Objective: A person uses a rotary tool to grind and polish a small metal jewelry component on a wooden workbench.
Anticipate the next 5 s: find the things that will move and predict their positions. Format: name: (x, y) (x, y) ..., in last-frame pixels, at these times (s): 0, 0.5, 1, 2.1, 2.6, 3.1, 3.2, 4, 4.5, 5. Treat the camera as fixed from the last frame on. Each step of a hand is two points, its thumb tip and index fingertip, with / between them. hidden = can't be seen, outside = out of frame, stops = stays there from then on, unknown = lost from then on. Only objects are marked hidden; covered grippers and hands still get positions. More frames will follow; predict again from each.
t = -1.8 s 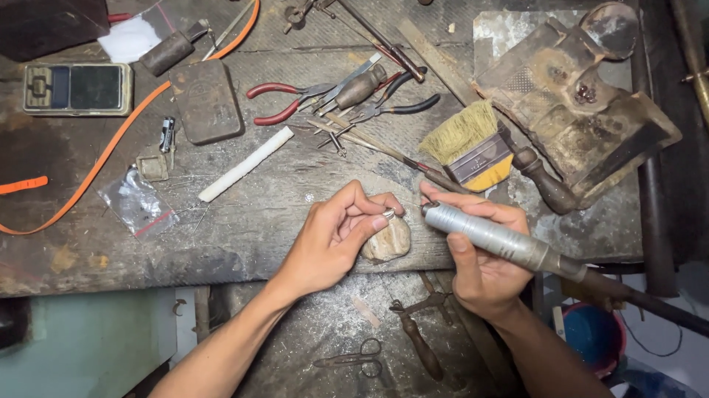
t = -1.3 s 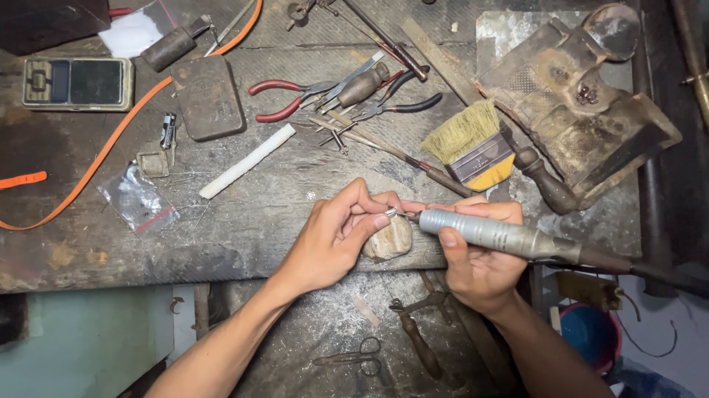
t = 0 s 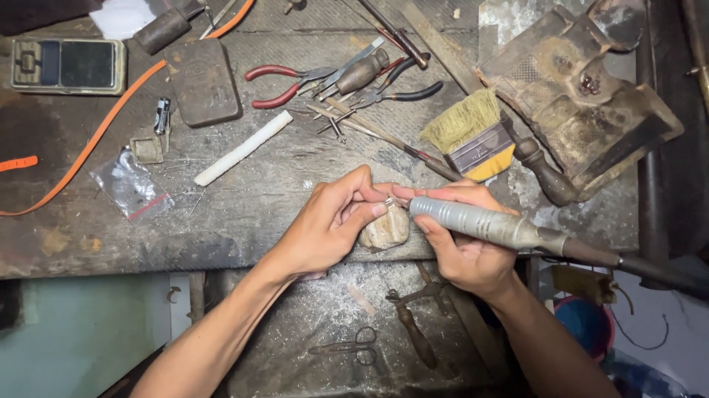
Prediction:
silver rotary tool handpiece: (487, 224) (487, 218) (493, 217) (488, 227) (494, 223) (493, 226) (495, 227) (505, 233) stops
left hand: (382, 206)/(367, 210) (382, 207)/(365, 210) (384, 202)/(367, 208) (384, 205)/(369, 210) (383, 203)/(366, 210) (383, 203)/(368, 209) (383, 202)/(366, 209) (392, 216)/(373, 195) (394, 212)/(377, 197) (389, 207)/(378, 189)
right hand: (419, 214)/(433, 197) (422, 212)/(436, 191) (431, 209)/(445, 190) (415, 217)/(427, 198) (427, 210)/(442, 194) (429, 213)/(443, 197) (432, 215)/(449, 197) (451, 219)/(468, 201) (446, 217)/(464, 200) (444, 217)/(462, 198)

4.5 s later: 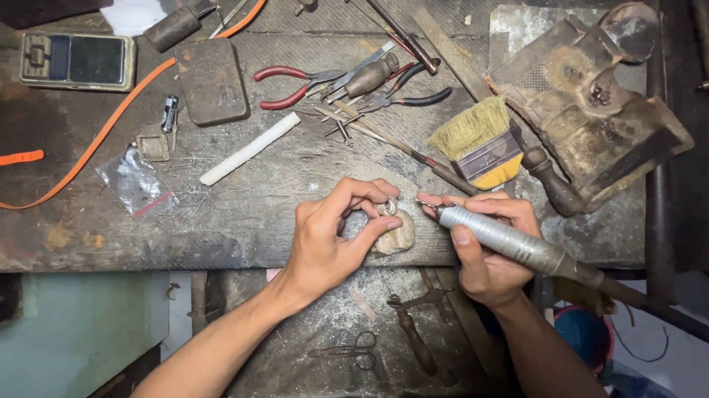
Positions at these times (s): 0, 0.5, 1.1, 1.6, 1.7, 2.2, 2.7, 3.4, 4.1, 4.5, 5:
silver rotary tool handpiece: (513, 244) (511, 241) (514, 242) (514, 241) (516, 241) (516, 240) (518, 241) (517, 241) (494, 258) (497, 252) (515, 234)
small silver ring: (389, 207) (387, 203) (389, 205) (387, 206) (387, 205) (389, 207) (371, 202) (359, 206) stops
white wax stick: (250, 149) (250, 149) (250, 149) (250, 149) (250, 149) (250, 149) (250, 149) (254, 147) (370, 214) (348, 198) (242, 141)
left hand: (400, 218)/(384, 202) (396, 212)/(385, 194) (389, 205)/(394, 198) (378, 198)/(398, 197) (380, 201)/(399, 197) (394, 217)/(397, 202) (373, 214)/(380, 192) (265, 153)/(257, 141) (368, 218)/(372, 209) (346, 210)/(350, 198) (357, 211)/(378, 192)
right hand: (453, 224)/(471, 207) (451, 224)/(469, 206) (456, 223)/(473, 206) (459, 224)/(474, 206) (460, 223)/(477, 207) (459, 223)/(476, 206) (454, 222)/(471, 206) (452, 220)/(467, 202) (429, 246)/(446, 223) (441, 239)/(452, 215) (457, 220)/(470, 195)

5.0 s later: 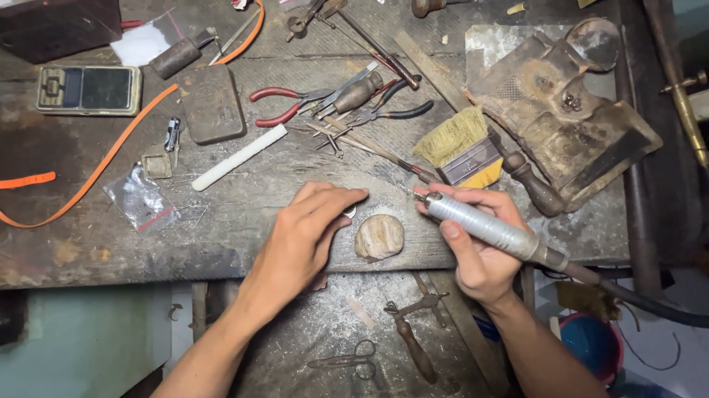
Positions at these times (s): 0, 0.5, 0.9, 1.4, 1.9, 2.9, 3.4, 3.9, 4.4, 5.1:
silver rotary tool handpiece: (494, 231) (522, 216) (497, 233) (486, 232) stops
small silver ring: (349, 212) (380, 214) stops
left hand: (347, 216)/(366, 198) (375, 221)/(385, 204) (379, 217)/(387, 210) (374, 216)/(381, 211) (378, 217)/(381, 214) (378, 215)/(378, 215) stops
right hand: (440, 220)/(452, 197) (489, 211)/(510, 185) (445, 223)/(456, 203) (434, 228)/(447, 203) (434, 229)/(441, 208) (434, 229)/(446, 212) (446, 229)/(460, 213) (434, 226)/(449, 213) (423, 224)/(441, 211) (430, 225)/(448, 212)

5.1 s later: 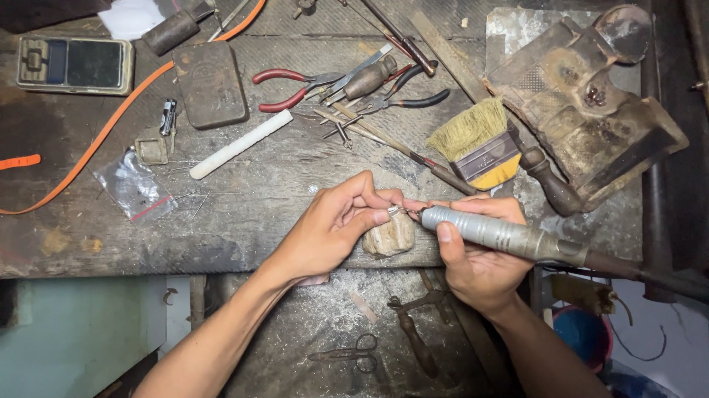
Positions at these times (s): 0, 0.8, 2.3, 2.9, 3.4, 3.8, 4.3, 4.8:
silver rotary tool handpiece: (500, 234) (500, 234) (499, 237) (498, 237) (498, 237) (499, 236) (498, 236) (519, 244)
right hand: (445, 224)/(464, 211) (440, 223)/(459, 210) (430, 223)/(447, 207) (431, 225)/(449, 208) (432, 227)/(448, 209) (430, 226)/(447, 208) (425, 226)/(444, 209) (462, 227)/(483, 214)

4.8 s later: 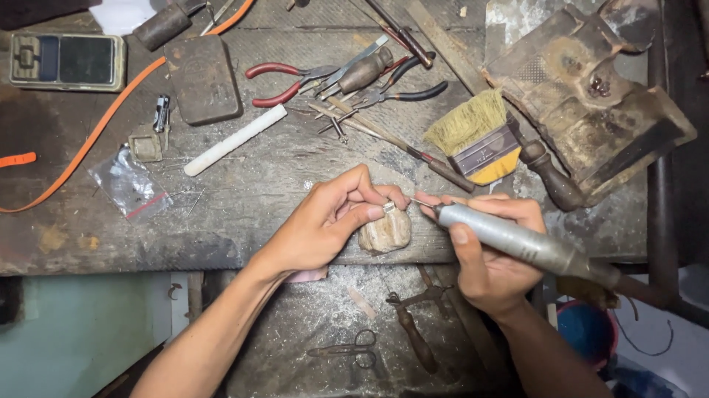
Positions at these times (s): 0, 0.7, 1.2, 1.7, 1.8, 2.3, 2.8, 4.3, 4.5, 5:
small silver ring: (389, 207) (388, 207) (388, 207) (387, 207) (388, 207) (388, 207) (373, 203) (339, 214) stops
left hand: (384, 206)/(385, 208) (380, 207)/(385, 208) (378, 208)/(382, 206) (377, 208)/(384, 205) (377, 209)/(384, 206) (378, 210)/(385, 205) (370, 216)/(363, 193) (376, 317)/(388, 315) (371, 324)/(402, 326) (375, 335)/(397, 333)
right hand: (457, 224)/(479, 210) (459, 224)/(481, 207) (462, 220)/(483, 204) (462, 218)/(483, 201) (460, 215)/(480, 200) (458, 211)/(478, 196) (460, 210)/(478, 196) (462, 219)/(480, 199) stops

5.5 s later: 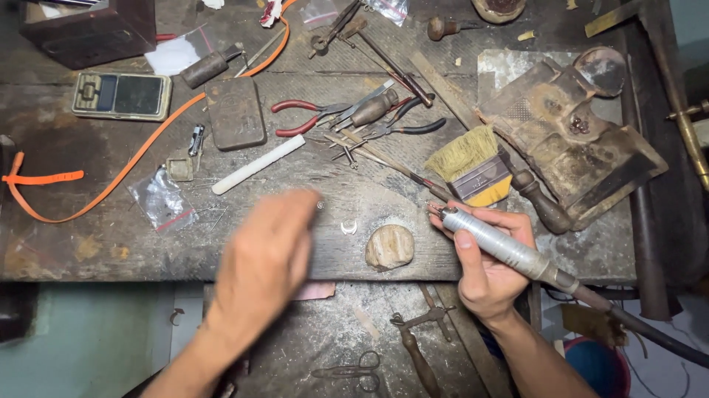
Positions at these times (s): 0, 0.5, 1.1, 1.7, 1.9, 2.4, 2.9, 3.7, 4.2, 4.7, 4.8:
silver rotary tool handpiece: (505, 249) (491, 261) (484, 264) (509, 248) (516, 244) (526, 237) (506, 220) (498, 238) (494, 243) (487, 234) (488, 233)
small silver ring: (349, 228) (349, 228) (360, 228) (372, 228) (375, 229) (393, 225) stops
white wax stick: (258, 165) (334, 184) (381, 219) (281, 164) stops
left hand: (294, 221)/(315, 202) (333, 198)/(331, 182) (379, 226)/(387, 214) (358, 243)/(369, 216) (376, 235)/(381, 213) (388, 231)/(389, 231) (387, 228)/(381, 229) (384, 226)/(384, 225) stops
right hand: (459, 232)/(476, 215) (440, 243)/(458, 224) (427, 248)/(448, 229) (469, 239)/(488, 214) (479, 235)/(491, 214) (491, 222)/(505, 214) (521, 172)/(472, 214) (510, 198)/(475, 223) (507, 204)/(473, 225) (467, 192)/(466, 221) (467, 193)/(467, 221)

